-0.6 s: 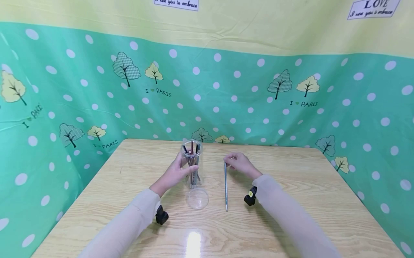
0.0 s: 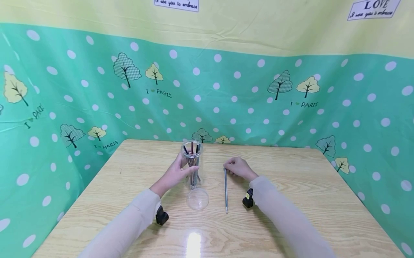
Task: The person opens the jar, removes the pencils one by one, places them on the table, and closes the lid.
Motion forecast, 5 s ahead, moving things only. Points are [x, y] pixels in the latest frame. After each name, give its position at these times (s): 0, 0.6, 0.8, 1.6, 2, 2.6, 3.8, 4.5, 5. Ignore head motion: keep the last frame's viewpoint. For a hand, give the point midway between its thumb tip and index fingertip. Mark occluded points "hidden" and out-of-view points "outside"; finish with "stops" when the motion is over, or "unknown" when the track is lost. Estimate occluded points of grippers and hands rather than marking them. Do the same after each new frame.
right hand: [222, 167] [223, 169] [224, 169] [223, 169] [224, 167] [224, 160] [201, 150] [195, 155] [194, 156]

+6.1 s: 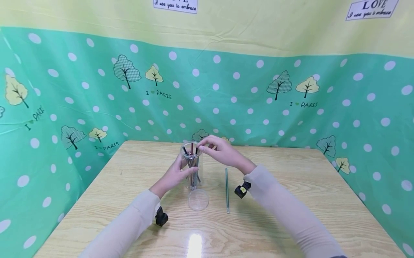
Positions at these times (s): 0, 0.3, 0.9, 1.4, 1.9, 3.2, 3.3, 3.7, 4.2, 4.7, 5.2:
yellow pencil: [195, 163] [196, 159] [201, 147] [207, 140] [214, 133] [228, 150] [229, 153] [231, 166] [233, 181] [233, 187] [231, 189]
right hand: [196, 148] [199, 142] [209, 128] [219, 121] [229, 113] [234, 123] [234, 125] [233, 137] [231, 149] [230, 161] [228, 166]

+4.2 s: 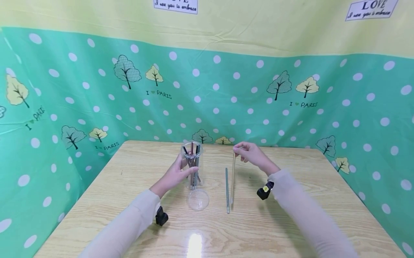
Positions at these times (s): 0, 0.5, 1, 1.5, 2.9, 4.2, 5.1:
yellow pencil: [234, 181] [233, 187] [231, 189] stops
right hand: [231, 149] [230, 160] [228, 166] [226, 169] [225, 169] [219, 154] [201, 152]

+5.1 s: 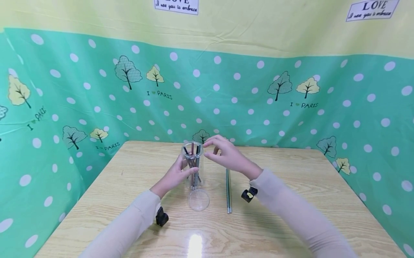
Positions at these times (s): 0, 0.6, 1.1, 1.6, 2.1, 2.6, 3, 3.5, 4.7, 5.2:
dark blue pencil: hidden hidden hidden hidden hidden [195, 165] [195, 162] [197, 157] [210, 140] [216, 134]
right hand: [201, 152] [191, 158] [191, 158] [191, 158] [191, 156] [193, 151] [198, 144] [203, 138] [223, 121] [232, 116]

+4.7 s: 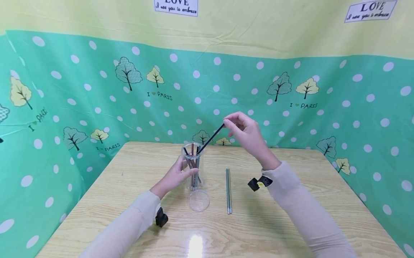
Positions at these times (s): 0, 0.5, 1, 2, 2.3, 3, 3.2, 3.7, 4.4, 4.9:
dark blue pencil: [210, 140] [216, 134] [223, 135] [227, 148] [228, 153] [230, 170] [231, 175] [232, 185] [233, 190] [233, 191]
right hand: [223, 122] [232, 116] [239, 113] [236, 121] [235, 126] [229, 142] [229, 147] [229, 158] [230, 169] [229, 171]

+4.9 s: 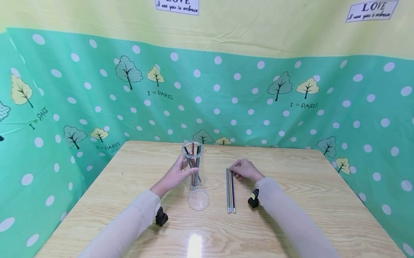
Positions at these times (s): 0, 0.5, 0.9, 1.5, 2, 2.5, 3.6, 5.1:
right hand: [229, 170] [229, 170] [229, 170] [228, 170] [229, 162] [223, 154] [198, 151] [187, 157]

